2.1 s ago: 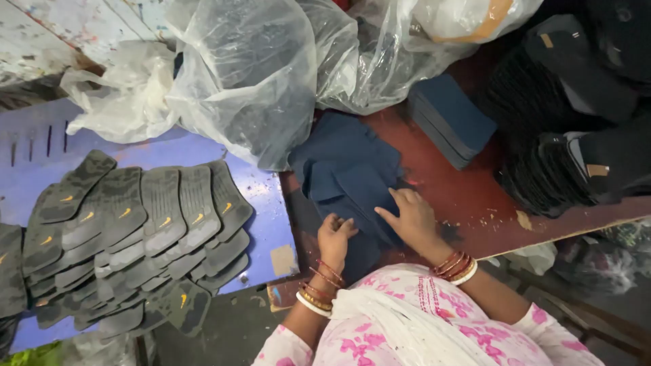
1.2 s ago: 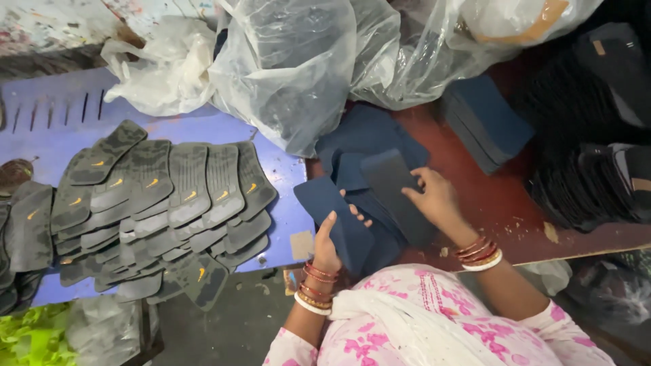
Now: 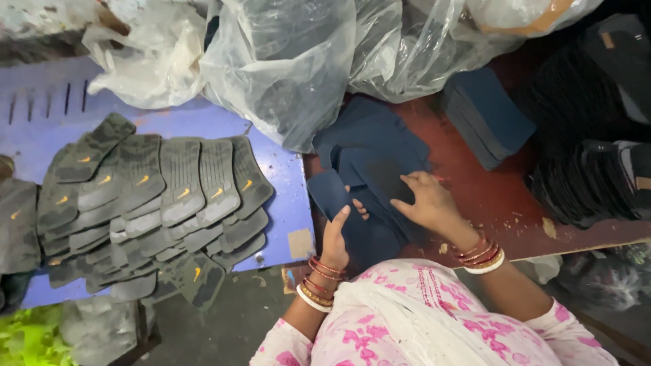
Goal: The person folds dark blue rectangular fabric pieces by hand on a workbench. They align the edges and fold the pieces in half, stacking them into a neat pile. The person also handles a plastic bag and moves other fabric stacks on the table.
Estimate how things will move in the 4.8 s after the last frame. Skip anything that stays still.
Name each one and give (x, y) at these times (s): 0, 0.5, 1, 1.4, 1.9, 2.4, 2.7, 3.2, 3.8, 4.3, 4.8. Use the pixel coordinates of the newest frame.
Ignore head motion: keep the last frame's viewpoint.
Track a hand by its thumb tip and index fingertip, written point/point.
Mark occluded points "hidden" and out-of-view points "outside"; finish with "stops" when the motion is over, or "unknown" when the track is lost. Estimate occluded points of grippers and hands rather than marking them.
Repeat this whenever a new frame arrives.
bundle of dark blue fabric pieces: (341, 211) (359, 205) (330, 215) (333, 214) (335, 200) (337, 211) (309, 199) (317, 201) (316, 204) (325, 203) (340, 209)
left hand: (346, 208)/(346, 188) (357, 216)/(365, 199) (325, 204)/(337, 187) (328, 204)/(342, 184) (353, 226)/(352, 193) (331, 213)/(340, 181) (318, 205)/(313, 177) (329, 201)/(327, 184) (337, 216)/(331, 191) (334, 204)/(341, 200) (336, 206)/(361, 189)
right hand: (396, 202)/(404, 175) (379, 202)/(384, 179) (409, 180)/(405, 159) (415, 164)/(417, 147) (382, 166)/(369, 163) (391, 176)/(383, 149) (386, 196)/(393, 168) (403, 211)/(398, 211) (392, 193)/(400, 174) (399, 211)/(404, 179) (365, 178)/(363, 159)

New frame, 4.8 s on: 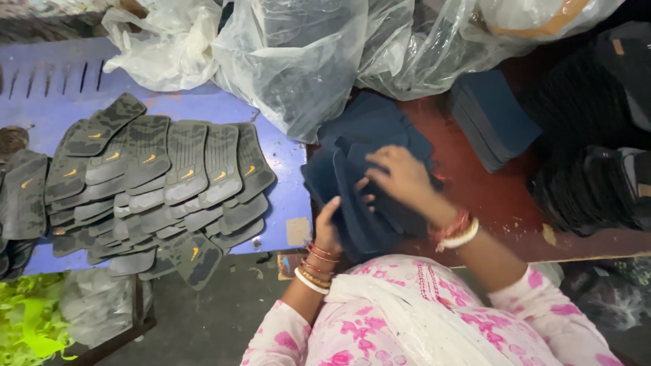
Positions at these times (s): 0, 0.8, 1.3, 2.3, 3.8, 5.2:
bundle of dark blue fabric pieces: (341, 201) (358, 205) (327, 199) (327, 202) (328, 205) (354, 206)
left hand: (337, 198)/(363, 184) (376, 214)/(374, 194) (343, 201)/(343, 185) (333, 197)/(344, 189) (317, 195)/(347, 196) (352, 199)/(370, 195)
right hand: (368, 173)/(368, 155) (378, 196)/(376, 185) (394, 176)/(397, 162) (409, 198)/(426, 172) (384, 190)/(389, 161) (380, 194)/(380, 192)

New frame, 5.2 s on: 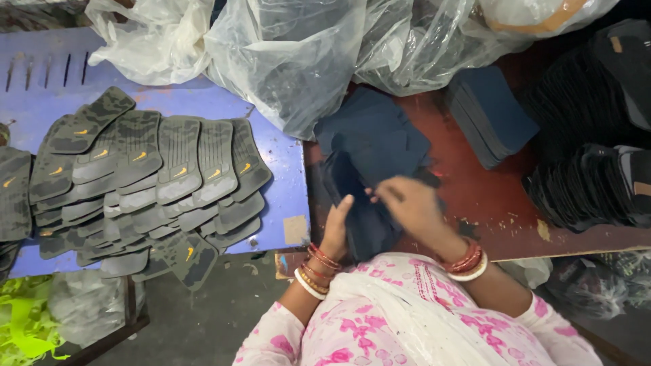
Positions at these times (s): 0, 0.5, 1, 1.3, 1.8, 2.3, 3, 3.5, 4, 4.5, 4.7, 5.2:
bundle of dark blue fabric pieces: (351, 203) (329, 204) (340, 205) (328, 203) (343, 203) (331, 205) (317, 205) (317, 209) (323, 206) (323, 210) (326, 207) (320, 206)
left hand: (349, 197)/(367, 192) (310, 194)/(343, 192) (318, 197)/(357, 193) (319, 197)/(341, 193) (342, 201)/(354, 195) (313, 197)/(346, 191) (290, 202)/(321, 182) (298, 203)/(326, 192) (299, 197)/(333, 188) stops
right hand: (378, 192)/(378, 189) (391, 172)/(395, 155) (395, 179)/(384, 175) (393, 184)/(406, 166) (355, 203)/(352, 190) (410, 172)/(399, 158) (387, 184)/(403, 165) (338, 177)/(340, 160) (339, 174)/(348, 137) (371, 147)/(369, 147) (364, 219)/(345, 220) (384, 168)/(379, 156)

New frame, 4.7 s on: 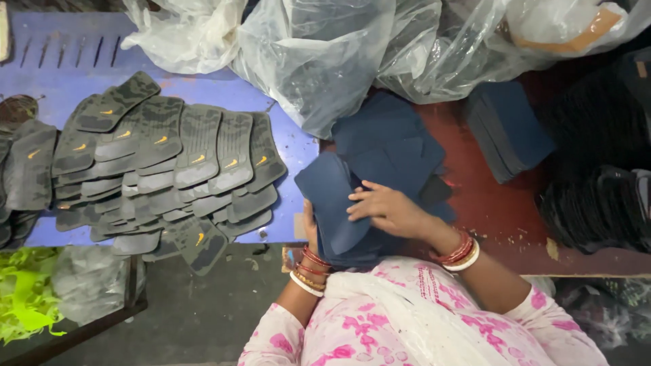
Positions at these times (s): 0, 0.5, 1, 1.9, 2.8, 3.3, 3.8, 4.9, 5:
bundle of dark blue fabric pieces: (336, 205) (330, 204) (339, 204) (347, 200) (343, 202) (333, 208) (330, 205) (344, 205) (350, 203)
left hand: (305, 199)/(342, 189) (309, 196)/(345, 192) (315, 200)/(344, 193) (329, 199)/(347, 190) (328, 200)/(345, 191) (303, 197)/(343, 185) (303, 198)/(341, 186) (328, 199)/(357, 191) (340, 199)/(364, 191)
right hand: (373, 220)/(354, 219) (395, 172)/(391, 160) (375, 215)/(359, 223) (359, 200)/(355, 179) (352, 203)/(355, 172) (389, 157)/(392, 151) (391, 222)/(386, 181) (408, 161)/(412, 155) (393, 177)/(387, 176)

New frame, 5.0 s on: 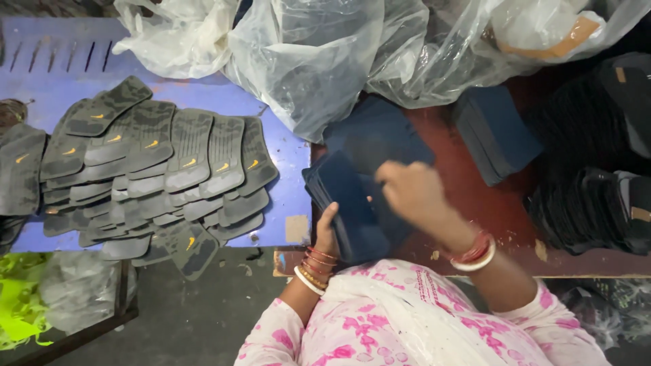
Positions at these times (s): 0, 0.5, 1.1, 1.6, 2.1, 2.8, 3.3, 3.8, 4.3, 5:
bundle of dark blue fabric pieces: (346, 206) (347, 206) (322, 202) (323, 203) (326, 201) (415, 206) (452, 224) (466, 218) (463, 227) (467, 225)
left hand: (335, 203)/(360, 195) (339, 209)/(356, 198) (297, 196)/(330, 187) (300, 197)/(331, 189) (318, 197)/(337, 188) (415, 232)/(414, 190) (416, 216)/(429, 183) (439, 218)/(452, 172) (432, 221)/(445, 204) (435, 219)/(448, 203)
right hand: (388, 181)/(382, 179) (346, 202)/(339, 175) (375, 164)/(381, 132) (372, 171)/(392, 155) (359, 188)/(352, 178) (419, 218)/(419, 191) (472, 250)/(498, 218) (478, 247)/(503, 228) (492, 221)/(491, 199) (480, 214)/(467, 207)

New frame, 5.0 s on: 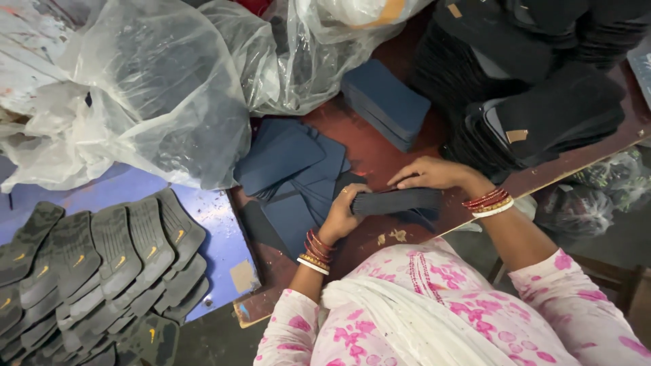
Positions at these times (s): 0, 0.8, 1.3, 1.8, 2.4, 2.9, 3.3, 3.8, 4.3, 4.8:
bundle of dark blue fabric pieces: (397, 202) (373, 185) (382, 181) (382, 191) (386, 181) (397, 106) (391, 91) (371, 89) stops
loose heap of dark blue fabric pieces: (292, 181) (292, 181) (292, 181) (292, 181) (292, 181) (292, 181) (292, 181) (292, 181) (279, 190) (299, 198)
left hand: (366, 211)/(368, 192) (359, 200)/(347, 184) (366, 205)/(345, 185) (352, 205)/(352, 178) (353, 196)/(351, 169) (363, 91)/(353, 39) (280, 151)/(265, 131) (265, 239)/(261, 231) (297, 236)/(253, 217) (297, 234)/(253, 212)
right hand: (401, 189)/(391, 185) (439, 142)/(435, 138) (393, 199)/(391, 180) (409, 207)/(411, 171) (418, 198)/(422, 171) (417, 144)/(428, 120) (416, 112)/(418, 108) (303, 172)/(294, 158) (244, 166)/(234, 137) (306, 175)/(318, 154)

